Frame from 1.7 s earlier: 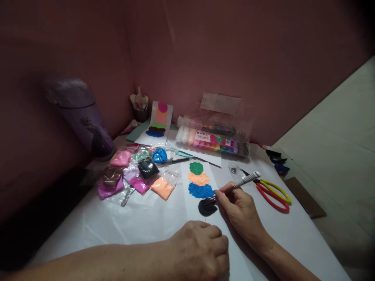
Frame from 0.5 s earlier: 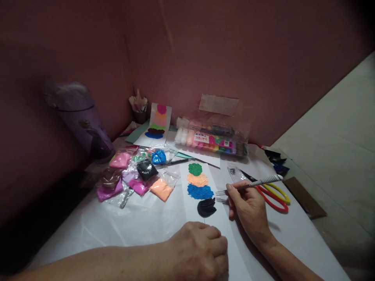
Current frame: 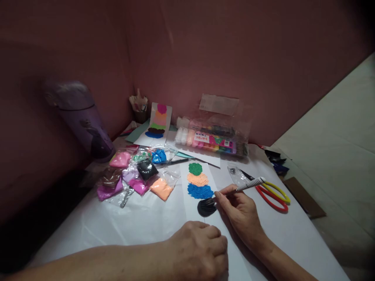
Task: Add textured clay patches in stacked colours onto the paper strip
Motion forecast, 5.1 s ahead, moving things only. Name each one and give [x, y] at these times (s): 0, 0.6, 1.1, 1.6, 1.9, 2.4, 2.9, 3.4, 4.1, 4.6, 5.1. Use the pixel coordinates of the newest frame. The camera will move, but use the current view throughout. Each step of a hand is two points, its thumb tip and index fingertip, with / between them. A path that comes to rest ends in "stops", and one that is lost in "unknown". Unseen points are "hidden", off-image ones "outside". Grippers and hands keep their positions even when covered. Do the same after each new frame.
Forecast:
metal fork with striped white handle: [236, 191] [234, 189] [237, 184] [238, 183] [244, 185] [238, 194] [239, 190] [247, 190] [248, 191] [233, 192] [231, 191]
right hand: [217, 193]/[220, 199] [215, 193]/[219, 200] [219, 188]/[222, 195] [221, 185]/[225, 192] [226, 184]/[229, 190] [219, 195]/[224, 202] [222, 191]/[228, 199] [227, 191]/[232, 198] [226, 190]/[229, 196] [212, 193]/[215, 199] [212, 192]/[215, 198]

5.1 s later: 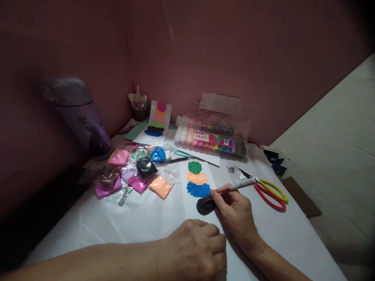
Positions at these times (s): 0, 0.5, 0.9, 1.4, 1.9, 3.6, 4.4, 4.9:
metal fork with striped white handle: [231, 190] [234, 189] [238, 187] [243, 187] [235, 189] [235, 194] [242, 195] [239, 192]
right hand: [212, 190]/[214, 196] [215, 189]/[219, 196] [219, 187]/[223, 194] [225, 186]/[228, 193] [217, 188]/[220, 196] [218, 196]/[223, 204] [221, 196]/[226, 202] [221, 194]/[226, 203]

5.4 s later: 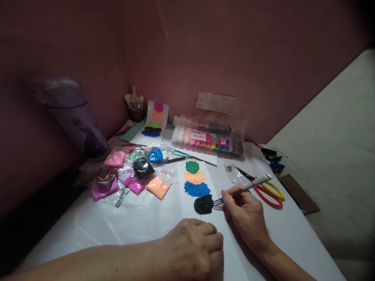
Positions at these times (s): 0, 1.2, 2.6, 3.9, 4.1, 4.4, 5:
metal fork with striped white handle: [241, 190] [266, 214] [189, 194] [181, 181] [180, 180] [180, 179] [183, 184]
left hand: [223, 257]/[215, 256] [240, 267]/[232, 246] [195, 197]/[197, 201] [188, 183]/[187, 182] [187, 182]/[186, 181] [189, 181]/[187, 180] [194, 185]/[191, 186]
right hand: [222, 191]/[227, 198] [231, 206]/[228, 210] [213, 224]/[235, 239] [208, 226]/[227, 240] stops

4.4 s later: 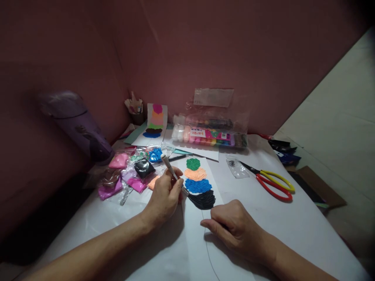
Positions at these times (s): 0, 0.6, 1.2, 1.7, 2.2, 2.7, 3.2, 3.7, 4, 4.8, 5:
metal fork with striped white handle: [176, 176] [179, 180] [181, 178] [175, 176] [179, 179] [171, 175] [184, 188] [183, 187] [181, 185] [178, 183] [178, 183]
left hand: [184, 178]/[183, 177] [189, 181]/[187, 182] [188, 183]/[188, 184] [182, 179]/[182, 180] [186, 182]/[186, 184] [181, 179]/[180, 179] [191, 192]/[191, 194] [190, 192]/[190, 192] [186, 190]/[188, 190] [182, 188]/[186, 187] [183, 187]/[186, 187]

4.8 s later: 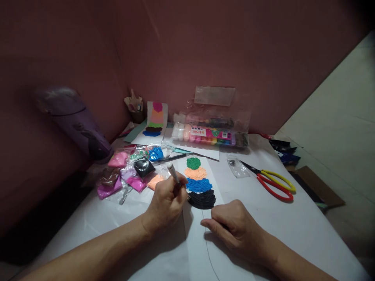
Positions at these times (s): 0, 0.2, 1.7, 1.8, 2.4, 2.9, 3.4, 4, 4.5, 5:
metal fork with striped white handle: [179, 183] [179, 183] [173, 184] [175, 184] [181, 180] [177, 177] [178, 176] [174, 176] [174, 177] [173, 178]
left hand: [183, 187]/[187, 186] [183, 187]/[187, 186] [184, 186]/[187, 183] [185, 185]/[188, 183] [191, 181]/[190, 184] [189, 179]/[187, 181] [189, 180]/[189, 184] [185, 178]/[182, 180] [184, 180]/[182, 183] [178, 180]/[180, 177]

